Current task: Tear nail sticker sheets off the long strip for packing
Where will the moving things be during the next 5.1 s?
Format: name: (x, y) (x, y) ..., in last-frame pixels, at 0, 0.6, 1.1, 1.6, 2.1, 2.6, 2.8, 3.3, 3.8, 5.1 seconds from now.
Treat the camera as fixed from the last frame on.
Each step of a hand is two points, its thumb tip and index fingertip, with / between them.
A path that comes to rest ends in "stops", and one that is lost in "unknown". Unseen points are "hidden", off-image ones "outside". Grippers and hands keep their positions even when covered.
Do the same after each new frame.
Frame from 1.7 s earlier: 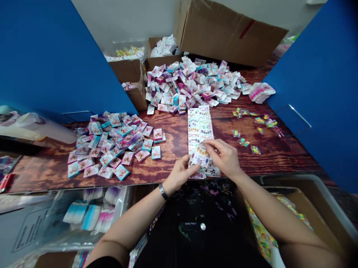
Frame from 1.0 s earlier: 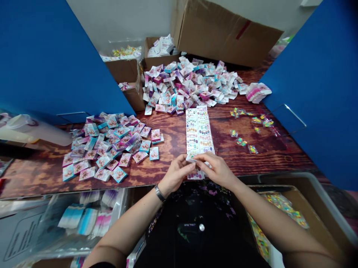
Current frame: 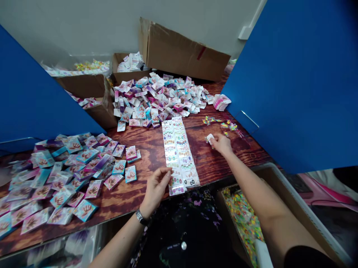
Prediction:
small nail sticker sheet: (210, 138) (196, 141) (196, 142) (199, 141) (183, 152) hidden hidden hidden hidden hidden
small blue and white carton: (121, 127) (121, 127) (122, 128) (122, 129) (147, 162) (154, 171) (156, 172) (159, 173) (165, 173) (166, 175)
left hand: (171, 173)/(171, 170) (148, 142)/(150, 141) (128, 126)/(126, 124) (122, 129)/(124, 124) (149, 165)/(144, 151) (156, 172)/(152, 164) (161, 176)/(156, 167) (164, 180)/(162, 166) (168, 182)/(165, 166) (169, 181)/(169, 165)
right hand: (211, 138)/(213, 136) (198, 143)/(196, 141) (196, 142)/(197, 141) (199, 142)/(199, 141) (184, 156)/(185, 147) (174, 173)/(167, 174) (175, 170)/(166, 170) (176, 174)/(169, 176) (173, 169)/(171, 165) (176, 174)/(169, 171)

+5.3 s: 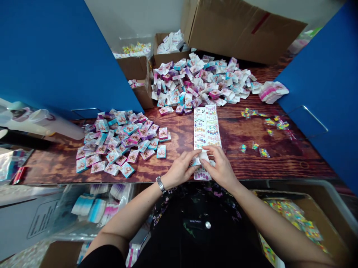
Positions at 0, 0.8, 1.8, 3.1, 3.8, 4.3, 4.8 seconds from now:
left hand: (198, 167)/(201, 151) (194, 165)/(198, 149) (198, 166)/(195, 145) (197, 164)/(197, 144) (197, 165)/(197, 149) stops
right hand: (202, 160)/(202, 149) (201, 158)/(199, 155) (203, 161)/(198, 154) (201, 163)/(200, 152) (205, 160)/(201, 151) (200, 161)/(197, 151) (203, 164)/(197, 157)

